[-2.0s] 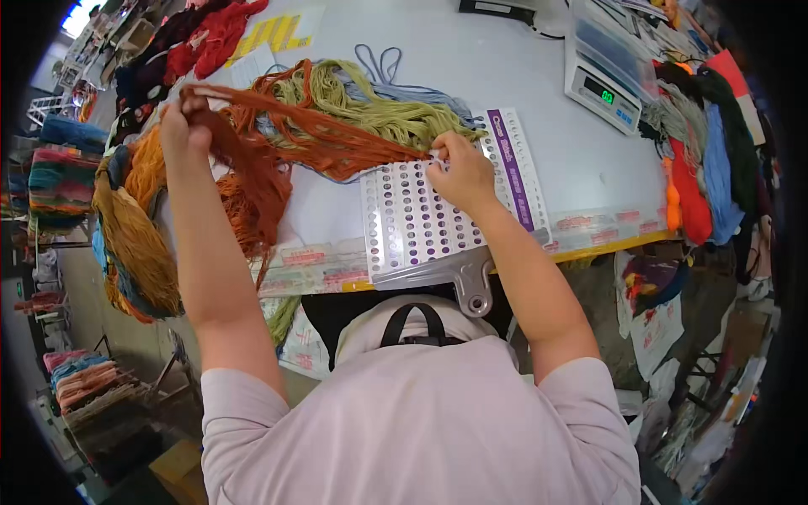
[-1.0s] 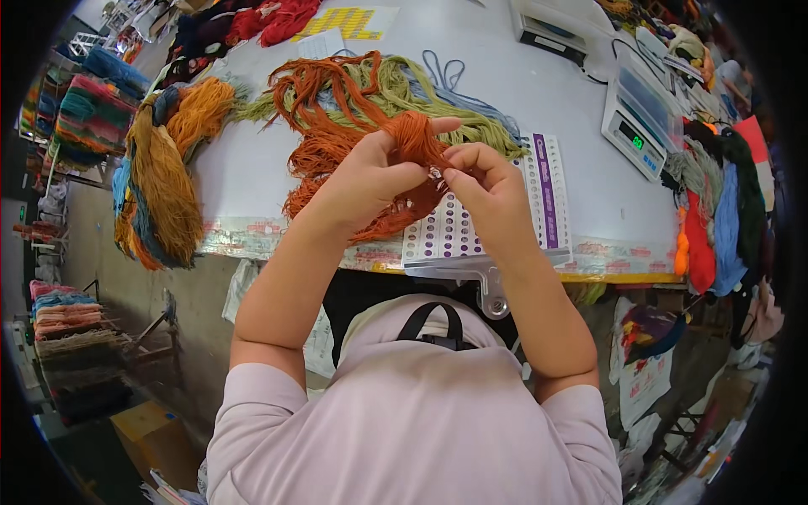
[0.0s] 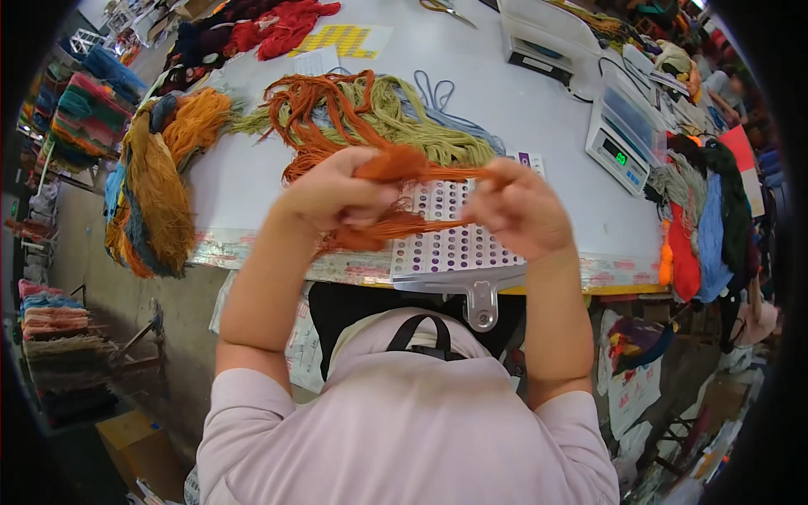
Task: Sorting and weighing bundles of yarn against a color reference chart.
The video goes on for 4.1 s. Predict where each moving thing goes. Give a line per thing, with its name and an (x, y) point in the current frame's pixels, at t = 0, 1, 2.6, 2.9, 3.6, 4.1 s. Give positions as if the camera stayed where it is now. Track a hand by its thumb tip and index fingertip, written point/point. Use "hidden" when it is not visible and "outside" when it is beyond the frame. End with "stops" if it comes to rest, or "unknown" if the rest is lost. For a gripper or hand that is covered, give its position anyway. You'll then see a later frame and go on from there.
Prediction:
large rust-orange yarn skein: (385, 167) (356, 195) (272, 190) (271, 180) (303, 165) (313, 174)
small bunch of rust-orange yarn strands: (457, 174) (577, 205) (680, 79) (611, 116) (629, 125) (629, 125)
left hand: (391, 197)/(419, 175) (267, 121)/(268, 133) (282, 220)/(278, 222) (308, 186)/(307, 197) (305, 157)/(319, 160) (279, 164)/(294, 164)
right hand: (507, 176)/(493, 183) (671, 238)/(668, 251) unknown

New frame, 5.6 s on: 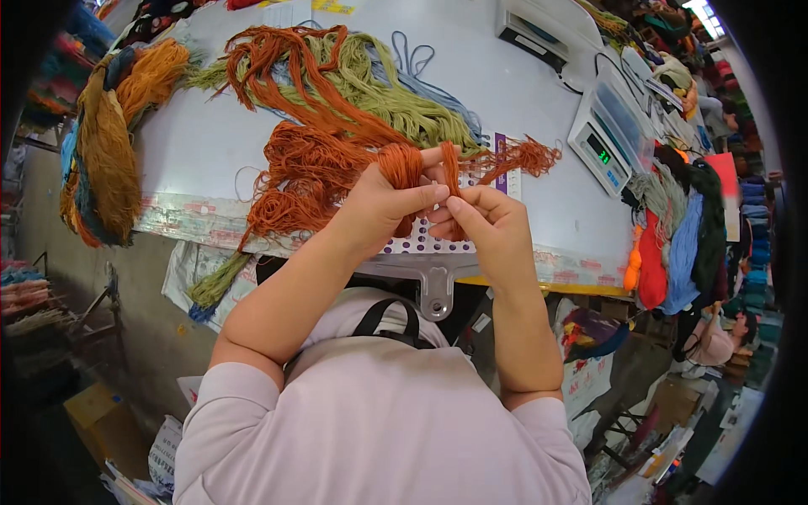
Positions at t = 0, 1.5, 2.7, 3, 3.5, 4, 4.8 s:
large rust-orange yarn skein: (322, 170) (298, 159) (283, 140) (293, 145) (313, 154) (303, 123) (343, 123)
small bunch of rust-orange yarn strands: (495, 162) (573, 199) (529, 201) (534, 200) (391, 144) (372, 127) hidden
left hand: (444, 182)/(453, 161) (428, 156)/(436, 153) (378, 99)/(386, 101) (442, 150)/(445, 141) (315, 88)/(299, 94) (321, 40)/(329, 33) (395, 152)/(422, 123)
right hand: (455, 198)/(444, 201) (492, 165)/(483, 170) (468, 169)/(474, 165) (465, 166)/(470, 160) (463, 169)/(465, 158) (459, 163)/(457, 155) (406, 158)/(395, 161)

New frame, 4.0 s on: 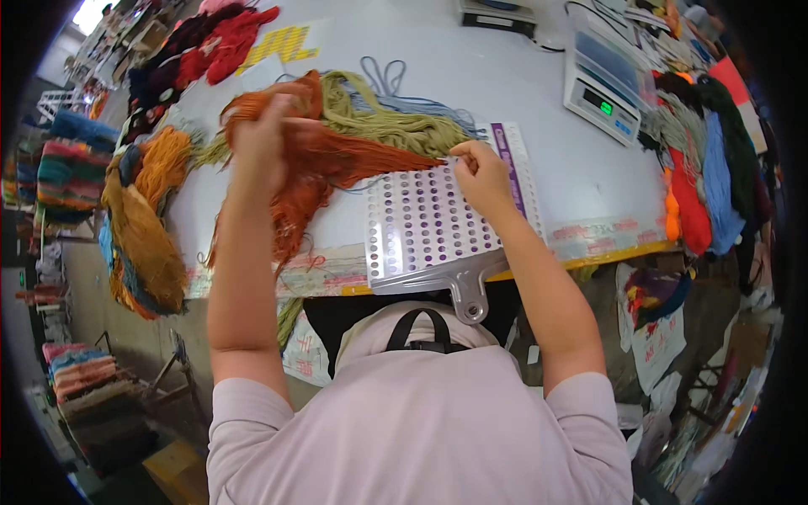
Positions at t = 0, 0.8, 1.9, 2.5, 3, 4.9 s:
large rust-orange yarn skein: (297, 177) (317, 173) (299, 167) (292, 169) (282, 204) (262, 217)
small bunch of rust-orange yarn strands: hidden hidden hidden (376, 149) (496, 115) (612, 52)
left hand: (283, 100)/(290, 89) (364, 187)/(385, 149) (353, 190)/(332, 106) (336, 198)/(348, 118) (208, 215)/(217, 224) (329, 204)/(333, 202)
right hand: (455, 165)/(452, 158) (383, 186)/(376, 190) (377, 192)/(381, 166) (365, 199)/(363, 195) (604, 123)/(590, 113) (655, 65)/(650, 64)

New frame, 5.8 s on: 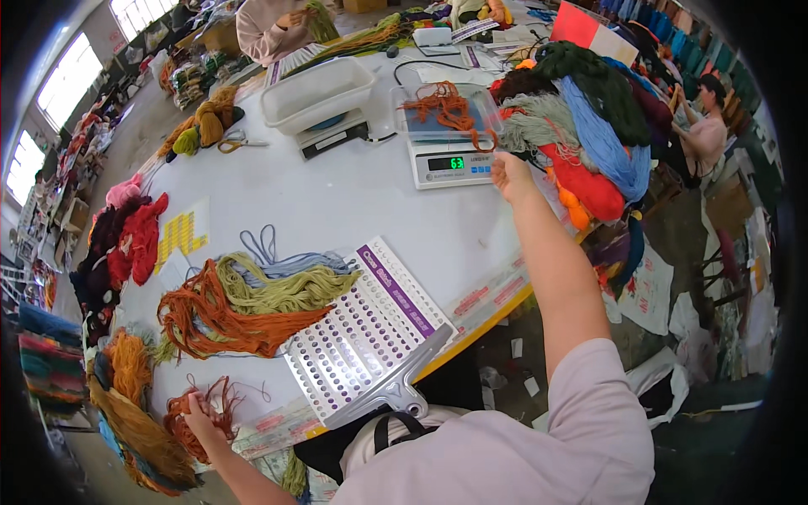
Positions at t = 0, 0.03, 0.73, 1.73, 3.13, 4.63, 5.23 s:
large rust-orange yarn skein: (196, 414) (195, 414) (232, 413) (250, 409) (251, 403) (248, 383) (251, 382)
small bunch of rust-orange yarn strands: (447, 109) (447, 109) (432, 118) (351, 303) (358, 294) (461, 235) (457, 240)
left hand: (189, 394)/(201, 397) (190, 394)/(201, 396) (271, 358)/(282, 340) (336, 354)/(349, 359) (335, 347)/(341, 355) (346, 311)/(340, 301) (345, 297)/(348, 306)
right hand: (496, 151)/(498, 158) (495, 150)/(497, 157) (442, 178)/(449, 178) (365, 354)/(356, 360) (371, 341)/(367, 343) (358, 271)/(362, 277) (355, 294)/(355, 291)

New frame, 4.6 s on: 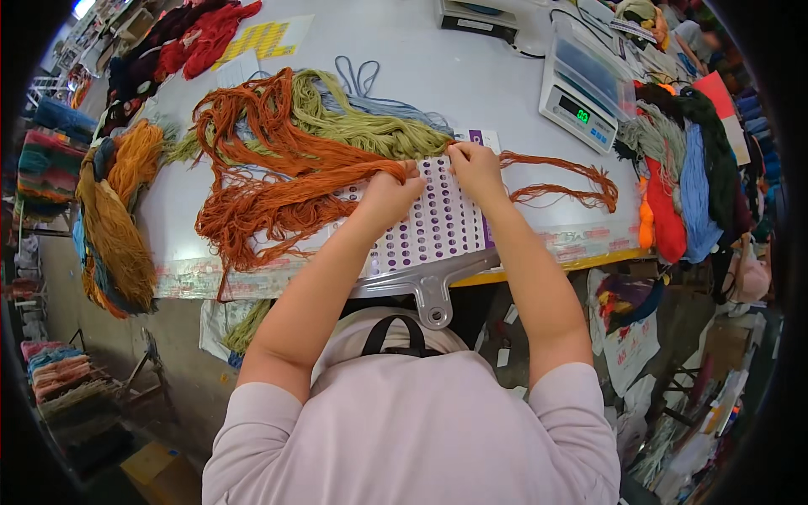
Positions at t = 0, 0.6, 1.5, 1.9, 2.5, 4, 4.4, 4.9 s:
large rust-orange yarn skein: (271, 208) (274, 209) (272, 199) (313, 193) (260, 181) (305, 184) (294, 172) (287, 219)
small bunch of rust-orange yarn strands: (562, 177) (559, 179) (524, 174) (396, 159) (351, 153) hidden hidden hidden
small bunch of rust-orange yarn strands: hidden hidden hidden hidden hidden (379, 174) (374, 166) (549, 168)
left hand: (424, 179)/(419, 167) (425, 166)/(423, 177) (415, 158)/(411, 146) (325, 134)/(314, 141) (239, 90)/(250, 88) (335, 218)/(355, 186) (324, 200)/(350, 166) (122, 210)/(125, 205)
right hand: (453, 149)/(450, 157) (439, 168)/(439, 166) (452, 171)/(453, 138) (452, 171)/(450, 155) (441, 170)/(441, 154) (375, 208)/(371, 202) (366, 203)/(360, 207) (635, 175)/(628, 167)

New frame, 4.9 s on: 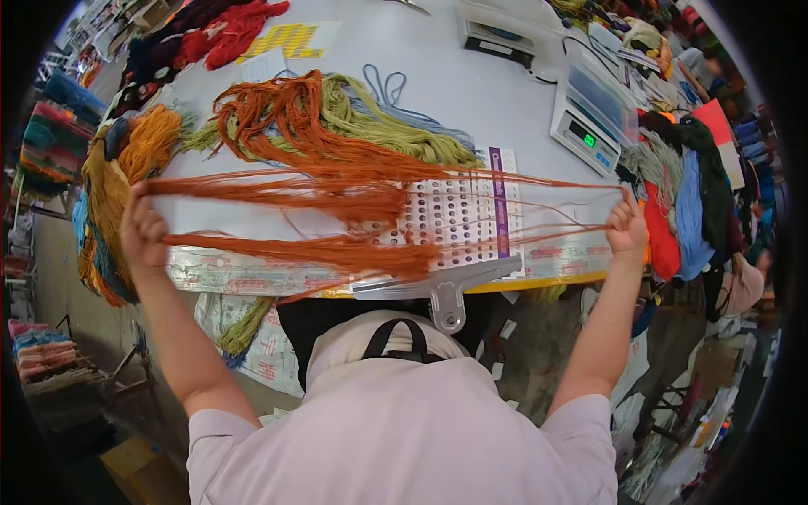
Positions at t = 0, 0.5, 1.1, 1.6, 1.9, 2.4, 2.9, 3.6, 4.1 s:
large rust-orange yarn skein: (303, 221) (211, 242) (279, 219) (283, 218) (281, 215) (271, 215) (307, 231) (305, 212) (295, 208)
small bunch of rust-orange yarn strands: (549, 187) (609, 253) (700, 123) (605, 75) (587, 105) (586, 103) (585, 103) (499, 180) (490, 182)
left hand: (135, 194)/(139, 188) (79, 203)/(78, 191) (319, 197)/(331, 197) (321, 201)/(331, 203) (323, 202)/(332, 203) (297, 187)/(313, 187) (259, 173)/(276, 166) (402, 185)/(443, 173) (381, 186)/(410, 170)
right hand: (629, 194)/(622, 186) (699, 218)/(693, 213) unknown

